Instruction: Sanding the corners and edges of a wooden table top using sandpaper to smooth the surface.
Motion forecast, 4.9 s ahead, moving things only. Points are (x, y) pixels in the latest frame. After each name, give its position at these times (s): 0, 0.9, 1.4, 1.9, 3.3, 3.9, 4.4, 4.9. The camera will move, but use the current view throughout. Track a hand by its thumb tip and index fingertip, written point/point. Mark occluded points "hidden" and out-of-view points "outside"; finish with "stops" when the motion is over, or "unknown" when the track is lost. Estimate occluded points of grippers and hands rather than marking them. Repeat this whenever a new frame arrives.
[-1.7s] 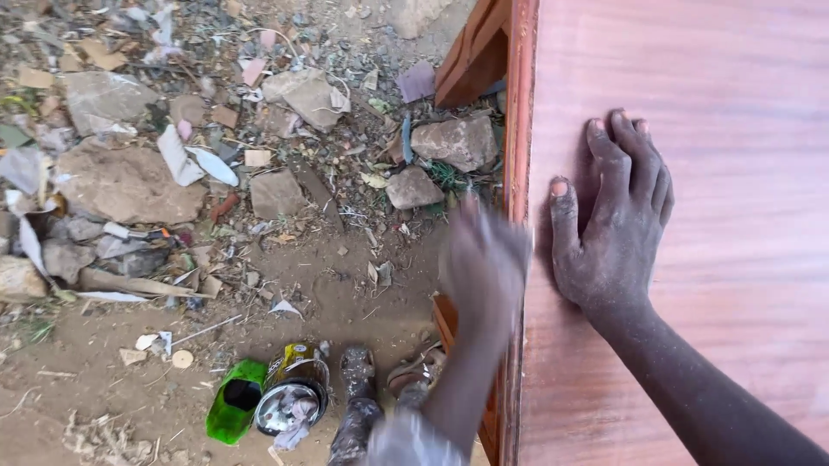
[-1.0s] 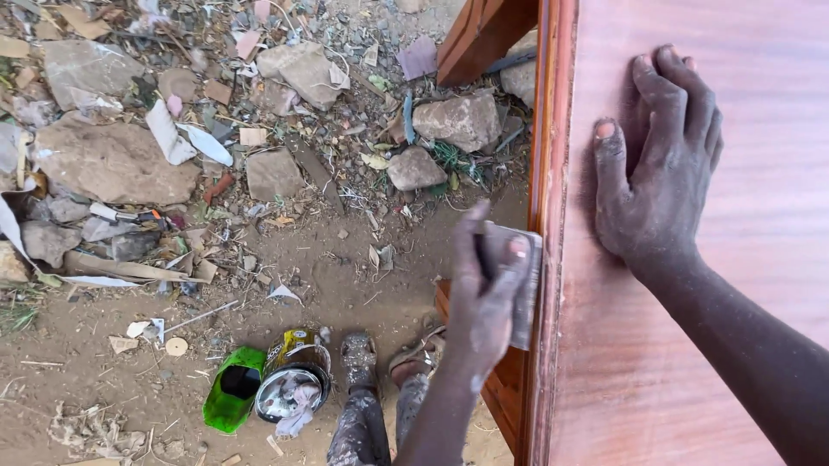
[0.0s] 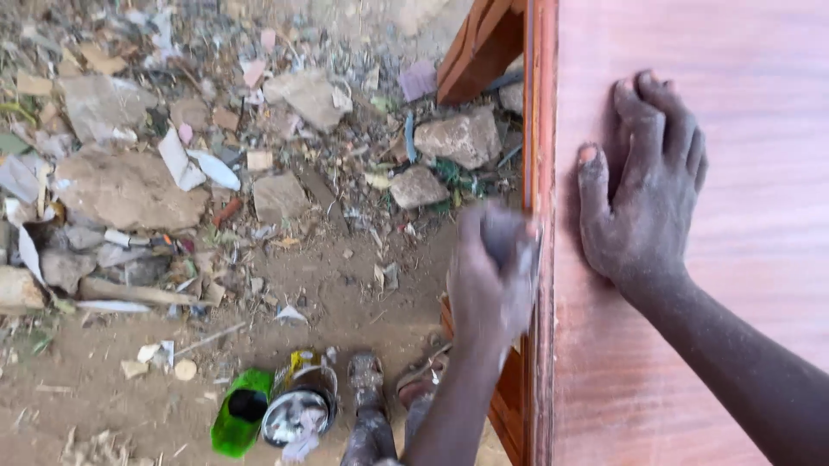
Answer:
folded grey sandpaper: (508, 246) (500, 164) (531, 144) (530, 187) (557, 215) (496, 219) (516, 229) (514, 221)
left hand: (518, 222)/(511, 204) (507, 133)/(475, 136) (555, 141)/(533, 133) (549, 225)/(537, 218) (570, 232)/(546, 207) (530, 250)/(505, 240) (523, 249)/(517, 203) (552, 224)/(504, 218)
right hand: (591, 151)/(619, 94) (591, 135)/(622, 71) (567, 160)/(553, 96) (608, 127)/(602, 82) (619, 119)/(600, 84) (585, 154)/(568, 96) (551, 193)/(524, 161) (625, 135)/(609, 97)

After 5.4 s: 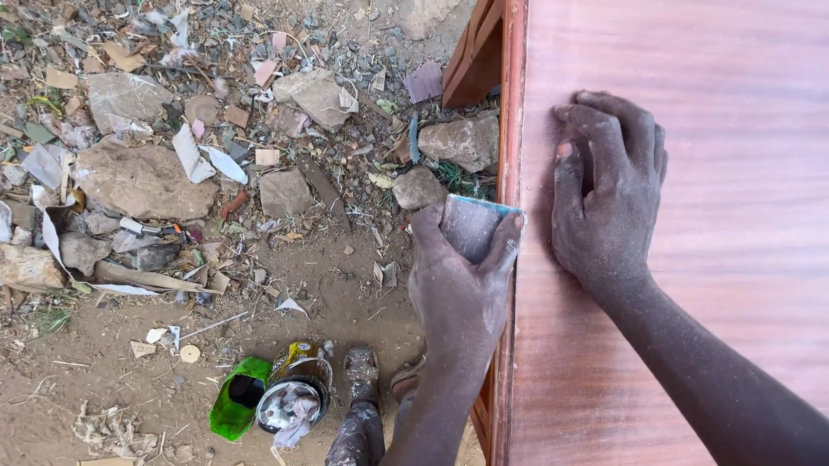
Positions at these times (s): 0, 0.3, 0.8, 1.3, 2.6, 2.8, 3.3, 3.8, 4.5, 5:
folded grey sandpaper: (478, 230) (474, 212) (470, 230) (469, 194) (473, 115) (475, 101) outside outside outside (485, 1)
left hand: (515, 217)/(448, 208) (427, 191)/(477, 193) (454, 223)/(472, 240) (507, 179)/(458, 193) (507, 97)/(458, 100) (513, 78)/(470, 88) outside outside outside outside
right hand: (570, 145)/(560, 117) (568, 141)/(562, 111) (565, 139)/(569, 114) (560, 145)/(557, 116) (555, 106)/(573, 36) (554, 72)/(576, 1) (546, 44)/outside outside outside outside

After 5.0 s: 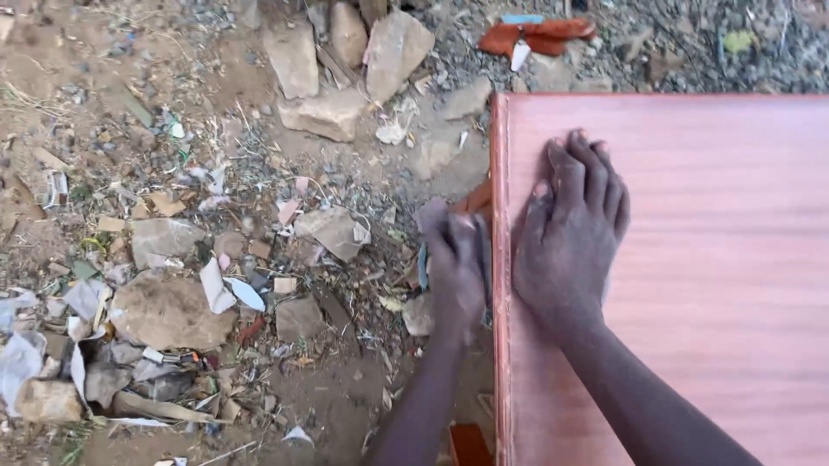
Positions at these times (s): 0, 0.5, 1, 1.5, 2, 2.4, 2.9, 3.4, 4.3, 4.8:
folded grey sandpaper: (477, 252) (501, 53) (510, 120) (510, 155) (483, 235) (472, 329) (486, 340) (493, 323) (468, 292) (476, 276)
left hand: (461, 223)/(452, 214) (491, 81)/(492, 49) (492, 109)/(483, 112) (514, 169)/(485, 124) (473, 224)/(449, 205) (447, 320)/(459, 293) (496, 336)/(472, 286) (489, 312)/(472, 273) (484, 286)/(461, 271) (448, 251)/(474, 252)

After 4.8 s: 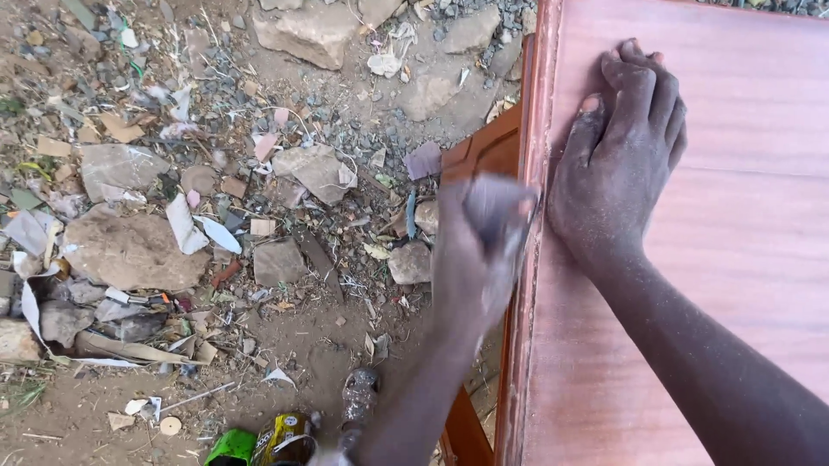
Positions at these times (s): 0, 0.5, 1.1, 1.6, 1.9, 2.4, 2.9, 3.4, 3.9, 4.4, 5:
folded grey sandpaper: (497, 214) (487, 229) (485, 256) (485, 241) (489, 227) (489, 204) (495, 188) (498, 127) (503, 47) (530, 126) outside
left hand: (469, 183)/(496, 187) (464, 201)/(486, 199) (481, 243)/(480, 235) (512, 230)/(457, 220) (524, 214)/(475, 217) (518, 193)/(475, 192) (525, 179)/(482, 189) (532, 113)/(489, 119) (504, 63)/(478, 42) (523, 88)/(524, 93) outside
right hand: (595, 110)/(599, 69) (595, 110)/(600, 78) (598, 108)/(601, 77) (597, 110)/(602, 71) (596, 111)/(603, 72) (594, 111)/(601, 73) (595, 115)/(621, 56) (594, 111)/(605, 67) stops

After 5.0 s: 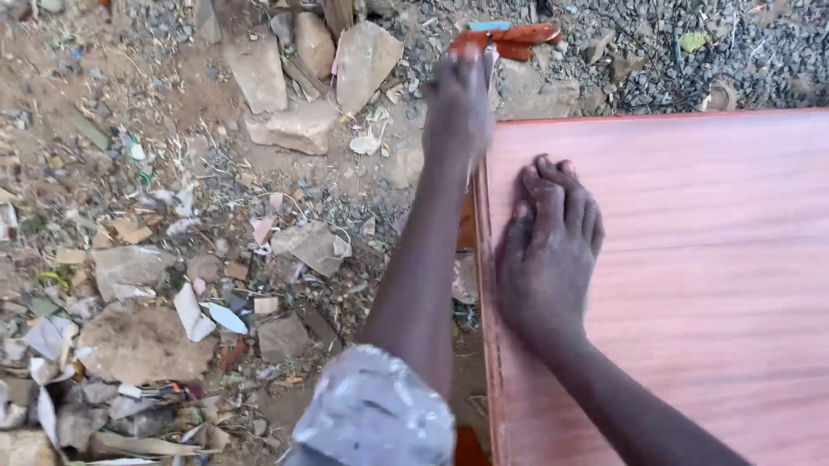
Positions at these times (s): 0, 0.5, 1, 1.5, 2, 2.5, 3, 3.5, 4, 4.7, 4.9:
folded grey sandpaper: (487, 75) (491, 71) (495, 108) (507, 193) (509, 263) outside outside outside outside outside (511, 443)
left hand: (477, 86)/(473, 45) (485, 79)/(462, 70) (476, 96)/(459, 90) (494, 188)/(462, 162) (492, 270)/(474, 229) outside outside/(487, 449) outside outside outside/(494, 465) (509, 465)/(495, 400)
right hand: (523, 211)/(524, 180) (537, 211)/(523, 183) (576, 209)/(530, 182) (588, 207)/(540, 186) (629, 181)/(628, 197) (552, 272)/(566, 294) (527, 464)/(543, 405) outside/(498, 448) (551, 427)/(536, 396) (545, 426)/(533, 388) (545, 420)/(536, 382)

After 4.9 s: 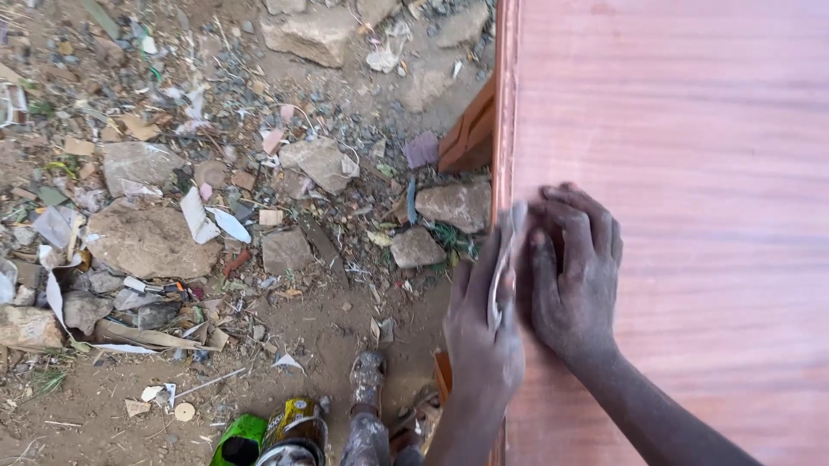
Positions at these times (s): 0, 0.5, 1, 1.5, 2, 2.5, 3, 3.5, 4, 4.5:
folded grey sandpaper: (506, 263) (484, 349) (458, 326) (480, 333) (515, 291) (506, 360) (509, 316) (473, 314) (507, 258) (503, 317)
left hand: (503, 276)/(494, 231) (493, 360)/(485, 331) (489, 351)/(499, 351) (496, 338)/(496, 342) (508, 333)/(500, 288) (495, 387)/(487, 339) (502, 351)/(494, 299) (489, 333)/(484, 313) (509, 286)/(495, 239) (497, 352)/(493, 291)

